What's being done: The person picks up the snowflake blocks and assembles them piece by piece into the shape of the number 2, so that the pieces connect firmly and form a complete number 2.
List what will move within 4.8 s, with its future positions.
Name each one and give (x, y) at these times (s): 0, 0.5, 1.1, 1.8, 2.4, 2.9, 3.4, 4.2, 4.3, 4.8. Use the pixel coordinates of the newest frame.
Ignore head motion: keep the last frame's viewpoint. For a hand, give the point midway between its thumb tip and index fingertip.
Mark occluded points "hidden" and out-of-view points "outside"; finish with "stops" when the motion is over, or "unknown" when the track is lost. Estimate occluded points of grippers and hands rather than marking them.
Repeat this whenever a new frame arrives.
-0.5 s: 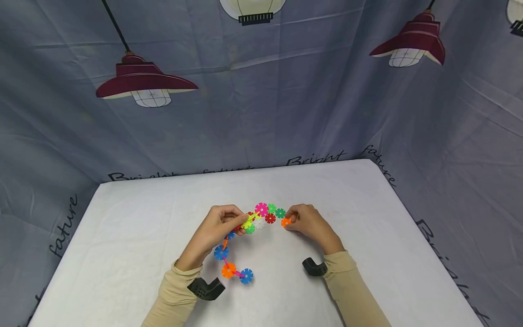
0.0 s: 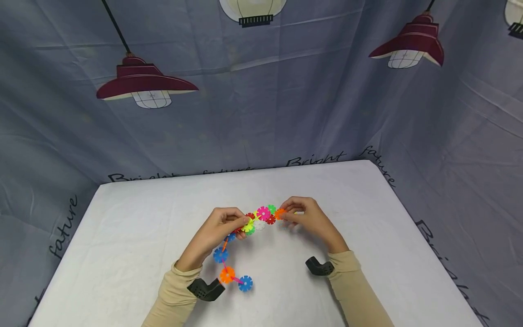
orange snowflake block: (279, 213) (278, 210) (276, 216) (275, 214) (272, 213) stops
yellow snowflake block: hidden hidden (293, 215) (293, 215) (294, 215) (290, 210) (283, 208) (279, 206) stops
right hand: (286, 216) (283, 213) (280, 219) (280, 216) (299, 217) (297, 209) (289, 205) (286, 204) stops

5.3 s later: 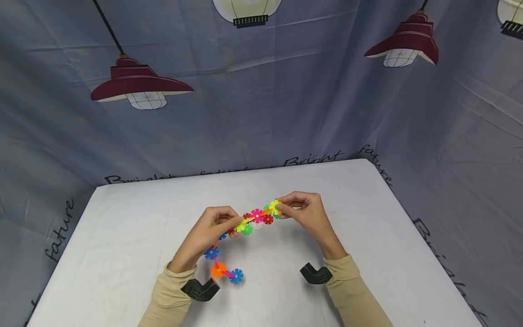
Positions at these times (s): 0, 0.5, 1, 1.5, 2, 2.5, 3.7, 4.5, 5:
multicolored snowflake block chain: (240, 226) (239, 230) (236, 233) (231, 237) (232, 238) (232, 226) (235, 223) (232, 216) (227, 203)
pink snowflake block: (257, 215) (257, 223) (252, 239) (231, 255) (231, 255) (229, 243) (230, 237) (227, 231) (224, 219)
orange snowflake block: (266, 212) (265, 221) (260, 242) (231, 264) (231, 264) (228, 252) (228, 246) (225, 239) (223, 228)
yellow snowflake block: (275, 207) (274, 218) (268, 245) (231, 274) (230, 274) (227, 260) (225, 255) (222, 247) (221, 236)
light green snowflake block: (247, 230) (247, 230) (247, 230) (247, 230) (247, 230) (247, 238) (231, 248) (229, 241) (233, 234)
left hand: (248, 223) (245, 228) (235, 232) (235, 225) (229, 264) (230, 260) (229, 251) (227, 245) (226, 235)
right hand: (281, 207) (279, 216) (273, 244) (244, 274) (252, 230) (252, 240) (236, 251) (250, 219) (247, 224)

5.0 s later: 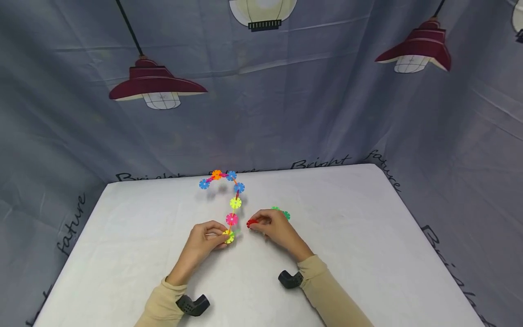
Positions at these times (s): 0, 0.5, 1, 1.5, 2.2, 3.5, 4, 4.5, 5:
multicolored snowflake block chain: (235, 203) (248, 192) (247, 191) (244, 189) (245, 190) (241, 188) (241, 188) (244, 191) (246, 193)
pink snowflake block: (232, 219) (243, 210) (240, 210) (238, 208) (239, 209) (236, 207) (235, 207) (238, 210) (238, 212)
orange snowflake block: (230, 228) (240, 221) (237, 221) (235, 219) (236, 220) (233, 218) (233, 217) (234, 220) (234, 222)
yellow snowflake block: (229, 236) (238, 230) (235, 229) (233, 228) (234, 229) (230, 227) (231, 227) (232, 230) (230, 232)
light green snowflake block: (241, 234) (247, 225) (243, 225) (242, 223) (242, 225) (239, 222) (239, 222) (240, 225) (238, 228)
red snowflake block: (252, 223) (258, 218) (252, 222) (260, 214) (251, 220) (249, 218) (248, 218) (249, 221) (249, 224)
white snowflake block: (264, 227) (264, 227) (264, 227) (264, 227) hidden (265, 225) (263, 213) (261, 220) (259, 220)
left hand: (233, 235) (244, 228) (240, 229) (239, 226) (239, 227) (236, 225) (236, 225) (237, 228) (237, 230)
right hand: (254, 225) (262, 215) (256, 220) (262, 214) (257, 220) (268, 223) (268, 217) (266, 221) (263, 223)

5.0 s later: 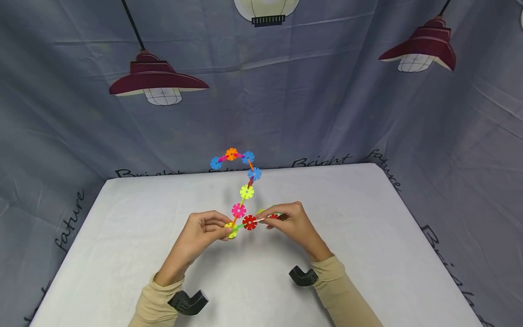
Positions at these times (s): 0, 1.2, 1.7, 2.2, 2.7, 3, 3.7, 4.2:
red snowflake block: (275, 218) (275, 222) (272, 208) (268, 210) (267, 212) stops
right hand: (264, 222) (280, 224) (277, 208) (274, 210) (271, 213) stops

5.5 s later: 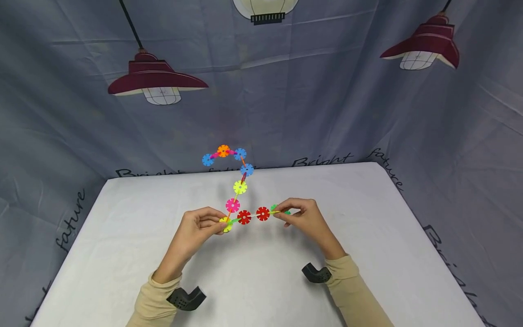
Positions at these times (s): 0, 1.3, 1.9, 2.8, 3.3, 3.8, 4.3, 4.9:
multicolored snowflake block chain: (240, 187) (237, 190) (248, 199) (249, 216) stops
pink snowflake block: (233, 205) (229, 208) (238, 214) (240, 229) (241, 230) (239, 228) stops
orange snowflake block: (229, 215) (225, 218) (233, 223) (235, 235) hidden hidden hidden hidden
yellow snowflake block: (226, 224) (222, 228) (228, 232) (231, 242) stops
light green snowflake block: (235, 221) (231, 223) (237, 230) (238, 241) hidden hidden hidden hidden
red snowflake block: (244, 217) (240, 218) (246, 227) (246, 241) (247, 241) hidden hidden hidden
white snowflake block: (253, 215) (249, 215) (256, 224) (255, 239) (255, 240) hidden hidden hidden
red snowflake block: (262, 213) (259, 213) (264, 221) (263, 238) (264, 238) (264, 236) hidden hidden
yellow snowflake block: (274, 213) (270, 213) (274, 219) (273, 236) stops
teal green snowflake block: (286, 213) (286, 213) (286, 213) (284, 216) (284, 216) (283, 222) (282, 236) (279, 236)
left hand: (232, 222) (229, 226) (235, 231) (235, 241) (260, 235) (276, 240) stops
right hand: (279, 215) (274, 216) (278, 222) (280, 229) (292, 218) (290, 223) (287, 234) (285, 234)

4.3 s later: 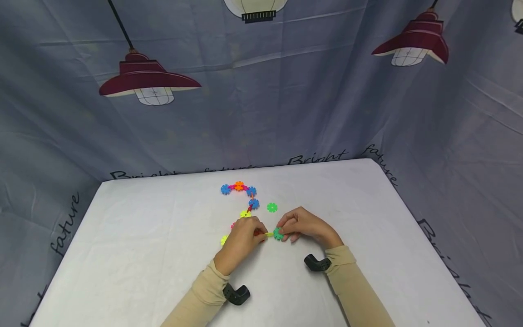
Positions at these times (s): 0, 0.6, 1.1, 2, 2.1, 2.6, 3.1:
light green snowflake block: (272, 207) (272, 207) (272, 207) (276, 218) (281, 222) (286, 232) (285, 231)
right hand: (283, 232) (281, 232) (280, 230) (283, 219) (287, 224) (292, 235) (291, 234)

